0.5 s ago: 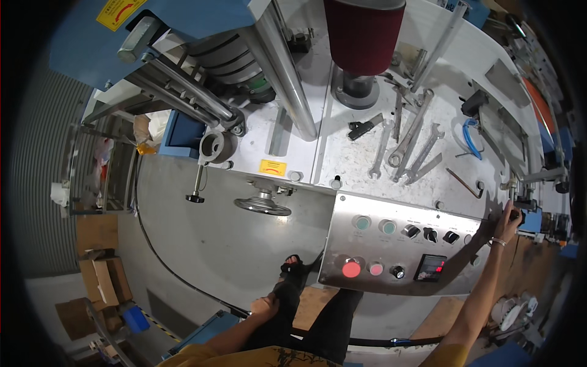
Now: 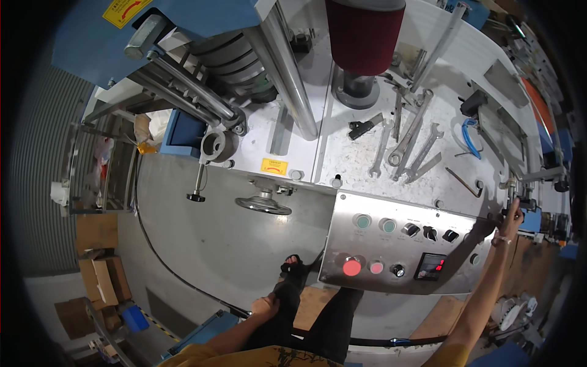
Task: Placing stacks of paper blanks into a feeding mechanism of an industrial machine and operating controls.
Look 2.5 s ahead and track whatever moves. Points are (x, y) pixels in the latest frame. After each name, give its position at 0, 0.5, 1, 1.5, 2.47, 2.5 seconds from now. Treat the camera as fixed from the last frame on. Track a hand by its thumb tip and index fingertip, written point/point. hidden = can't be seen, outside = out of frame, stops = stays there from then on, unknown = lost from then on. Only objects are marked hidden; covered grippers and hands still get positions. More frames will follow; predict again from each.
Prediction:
black adjustment knob: (513, 216) (511, 214) (525, 220) (513, 216) (497, 215) (498, 216)
right hand: (516, 201)/(513, 206) (522, 201)/(509, 206) (518, 206)/(527, 207) (523, 201)/(508, 212) (494, 204)/(498, 212) (494, 204)/(497, 212)

